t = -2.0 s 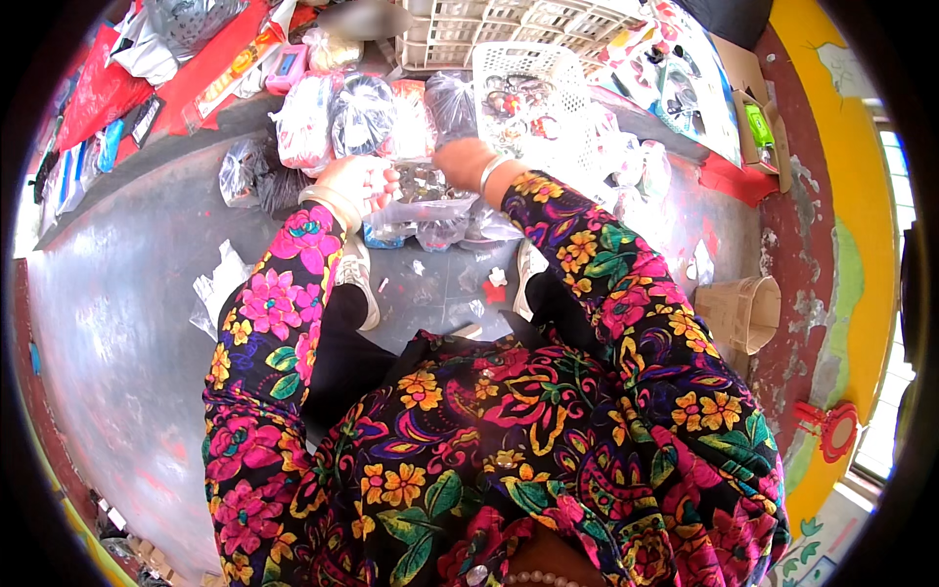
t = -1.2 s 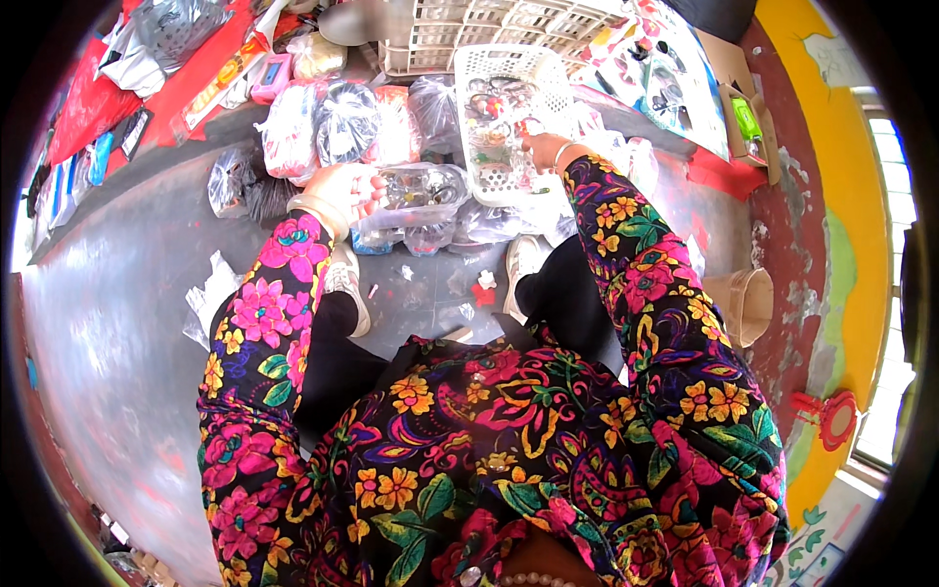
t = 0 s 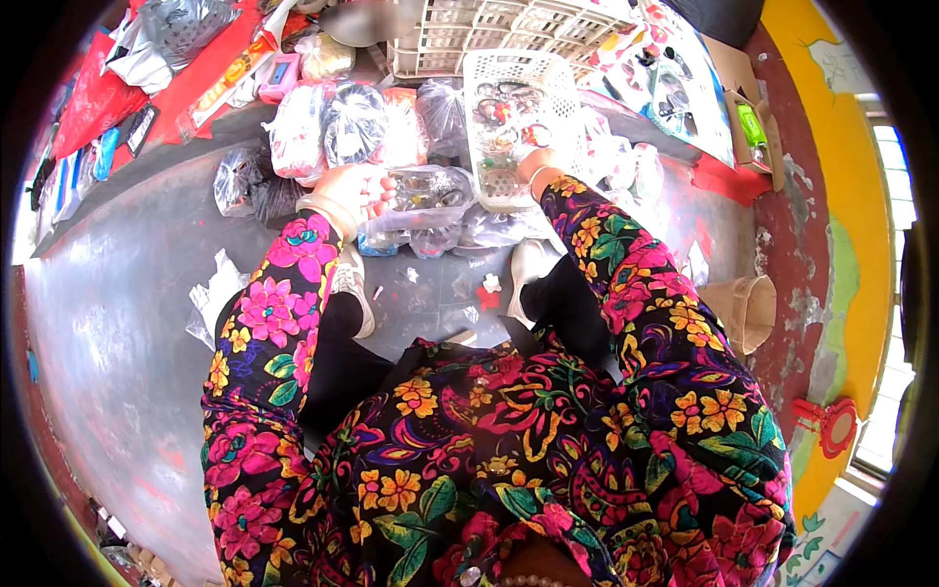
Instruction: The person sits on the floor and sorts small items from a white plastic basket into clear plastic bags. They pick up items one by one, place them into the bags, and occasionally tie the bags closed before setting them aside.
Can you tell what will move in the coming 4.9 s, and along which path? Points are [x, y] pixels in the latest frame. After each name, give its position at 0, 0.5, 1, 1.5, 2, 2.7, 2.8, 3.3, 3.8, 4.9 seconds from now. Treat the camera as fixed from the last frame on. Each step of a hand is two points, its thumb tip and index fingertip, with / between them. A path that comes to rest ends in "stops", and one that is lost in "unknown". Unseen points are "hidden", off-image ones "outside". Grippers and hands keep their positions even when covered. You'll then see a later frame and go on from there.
clear plastic bag of trinkets: [425, 197] [417, 200] [400, 209] [415, 197] [421, 197] [418, 198] [416, 203] [414, 201] [402, 204] [442, 289]
small silver trinket: hidden [426, 152] [402, 189] hidden hidden hidden hidden hidden hidden hidden
small red and white trinket: [534, 135] [534, 135] [534, 135] [532, 132] [530, 130] [438, 153] [422, 178] hidden hidden hidden
left hand: [381, 168]/[387, 175] [375, 170]/[382, 176] [377, 170]/[383, 176] [368, 173]/[377, 178] [377, 173]/[387, 178] [375, 173]/[382, 178] [376, 172]/[383, 178] [375, 171]/[379, 175] [350, 168]/[353, 173] [276, 282]/[298, 253]
right hand: [521, 177]/[531, 171] [450, 152]/[446, 150] [425, 194]/[419, 196] [459, 128]/[448, 124] [526, 130]/[537, 123] [455, 150]/[454, 143] [436, 170]/[432, 168] [439, 171]/[431, 173] [463, 186]/[459, 179] [572, 218]/[572, 209]

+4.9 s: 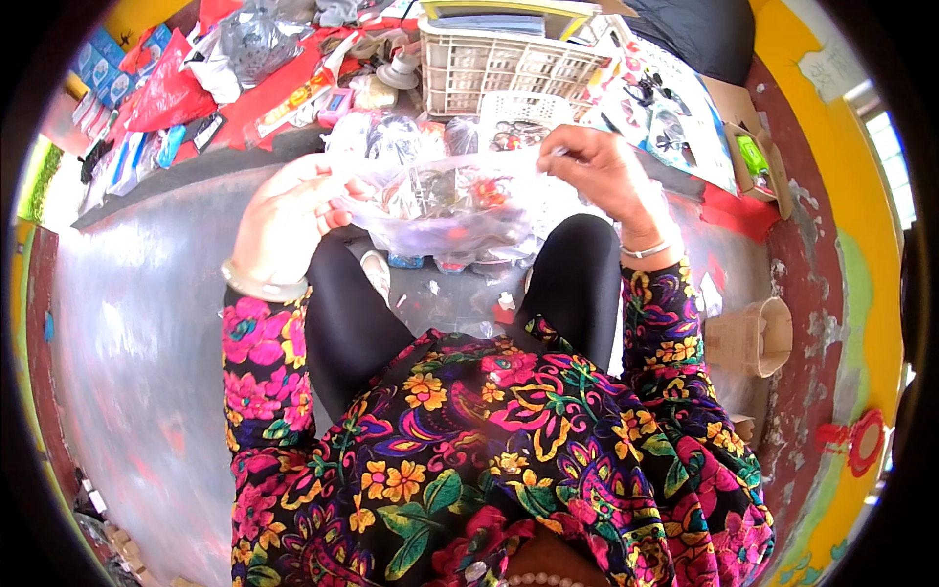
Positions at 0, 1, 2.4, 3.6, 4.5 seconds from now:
clear plastic bag of trinkets: [443, 205] [488, 261] [476, 265] [453, 267] [451, 258]
left hand: [330, 171]/[348, 164] [404, 232]/[412, 219] [480, 223]/[485, 225] [486, 221]/[489, 213] [445, 232]/[451, 228]
right hand: [545, 168]/[546, 164] [558, 247]/[559, 241] [485, 237]/[479, 239] [461, 229]/[465, 249] [470, 236]/[466, 216]

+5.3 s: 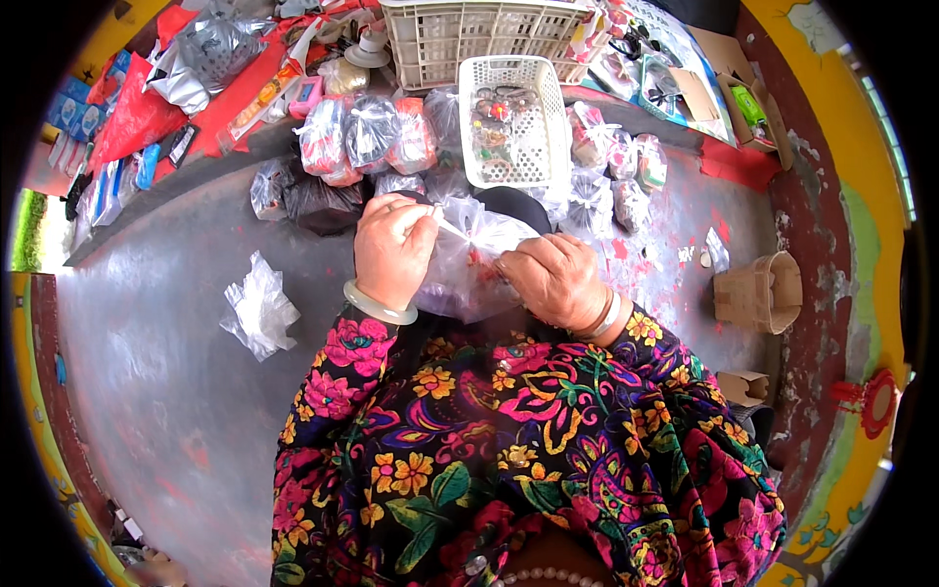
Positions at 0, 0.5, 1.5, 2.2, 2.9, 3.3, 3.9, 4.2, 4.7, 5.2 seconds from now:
clear plastic bag of trinkets: [469, 264] [470, 278] [481, 279] [486, 283] [476, 284] [481, 280] [474, 294] [476, 293] [468, 279] [470, 289]
left hand: [435, 214]/[431, 212] [441, 233]/[453, 237] [444, 255]/[448, 242] [454, 268]/[468, 247] [459, 250]/[463, 245] [451, 250]/[450, 259] [475, 272]/[477, 268] [461, 256]/[468, 269] [425, 240]/[438, 244] [433, 244]/[451, 253]
right hand: [522, 274]/[515, 262] [510, 263]/[509, 265] [497, 248]/[491, 275] [497, 240]/[496, 272] [496, 246]/[495, 274] [495, 247]/[502, 280] [469, 258]/[471, 255] [473, 268]/[466, 258] [466, 274]/[463, 259] [472, 260]/[465, 253]

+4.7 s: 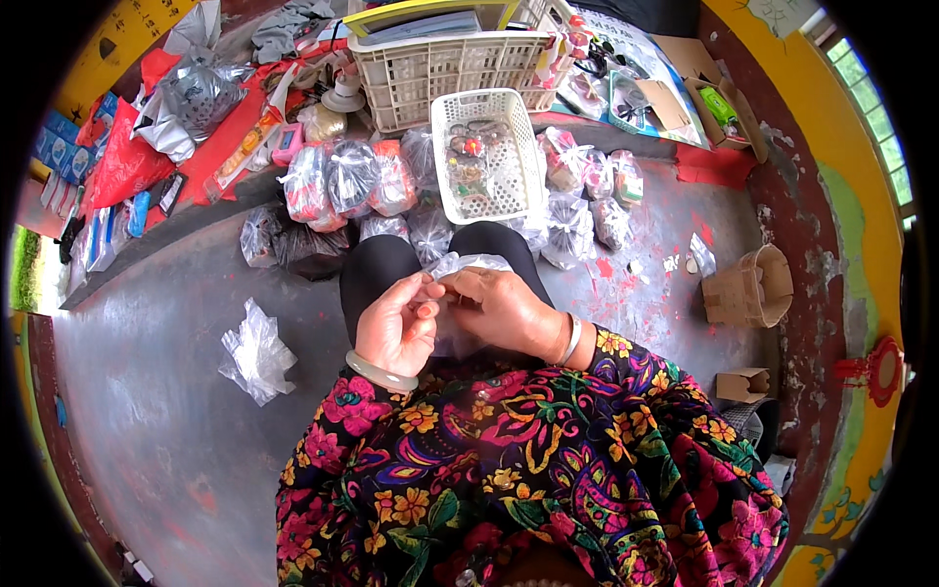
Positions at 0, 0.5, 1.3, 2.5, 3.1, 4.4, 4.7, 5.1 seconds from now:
clear plastic bag of trinkets: [455, 311] [458, 320] [466, 315] [459, 315] [458, 305] [393, 271] [426, 241] [440, 230]
left hand: [412, 277]/[424, 280] [418, 280]/[437, 288] [447, 306]/[450, 300] [448, 293]/[453, 288] [417, 288]/[389, 262] [386, 282]/[387, 267] [420, 244]/[404, 232] [448, 245]/[419, 215]
right hand: [452, 307]/[449, 293] [458, 293]/[451, 286] [475, 309]/[465, 308] [482, 298]/[469, 294] [505, 293]/[518, 254] [478, 193]/[471, 179] [479, 205]/[467, 198] [454, 229]/[439, 230]

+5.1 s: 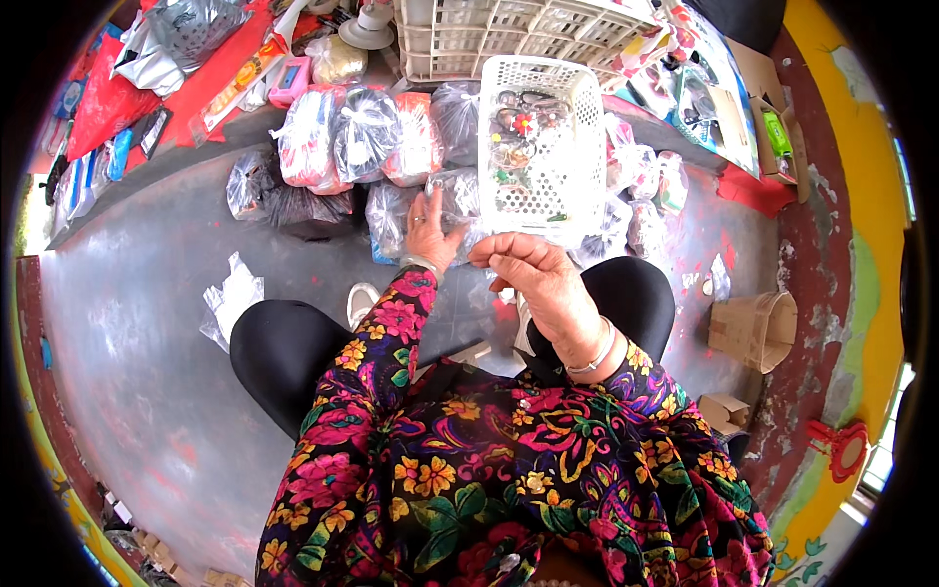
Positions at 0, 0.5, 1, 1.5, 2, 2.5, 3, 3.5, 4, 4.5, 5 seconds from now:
clear plastic bag of trinkets: [456, 208] [460, 214] [454, 213] [470, 224] stops
empty clear plastic bag: hidden hidden hidden hidden hidden hidden [268, 319] [260, 323] [245, 355] [215, 394] [489, 357]
left hand: [463, 226]/[434, 188] [457, 207]/[432, 180] [466, 224]/[454, 192] [276, 214]/[278, 220] [279, 388]/[283, 390] [293, 343]/[297, 342] [297, 340]/[295, 343] [271, 351]/[275, 353] [220, 362]/[224, 366] [189, 402]/[192, 368] [397, 417]/[470, 373]
right hand: [498, 259]/[478, 254] [498, 278]/[478, 277] [475, 297]/[457, 300] [453, 304]/[454, 309] [605, 262]/[603, 253] [627, 261]/[626, 253] [678, 284]/[673, 279] [668, 290]/[664, 283] [650, 292]/[647, 282] [533, 352]/[531, 329] [620, 314]/[548, 260]

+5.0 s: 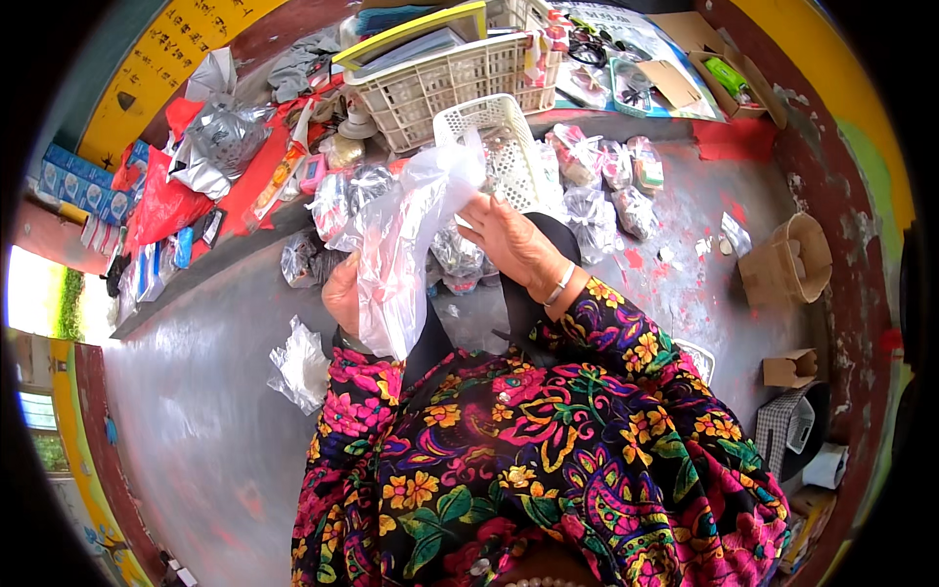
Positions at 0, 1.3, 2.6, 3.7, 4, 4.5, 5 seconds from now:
empty clear plastic bag: [406, 235] [394, 309] [390, 299] [394, 310] [388, 302] [390, 293] [400, 306]
left hand: [344, 258]/[383, 227] [406, 305]/[378, 268] [423, 310]/[394, 270] [394, 303]/[367, 274] [413, 306]/[405, 302] [331, 288]/[337, 282] [380, 296]/[388, 293]
right hand: [495, 195]/[453, 193] [429, 284]/[437, 293] [306, 428]/[283, 414] [419, 281]/[422, 283] [402, 292]/[413, 294] [447, 266]/[452, 274] [450, 269]/[425, 253]

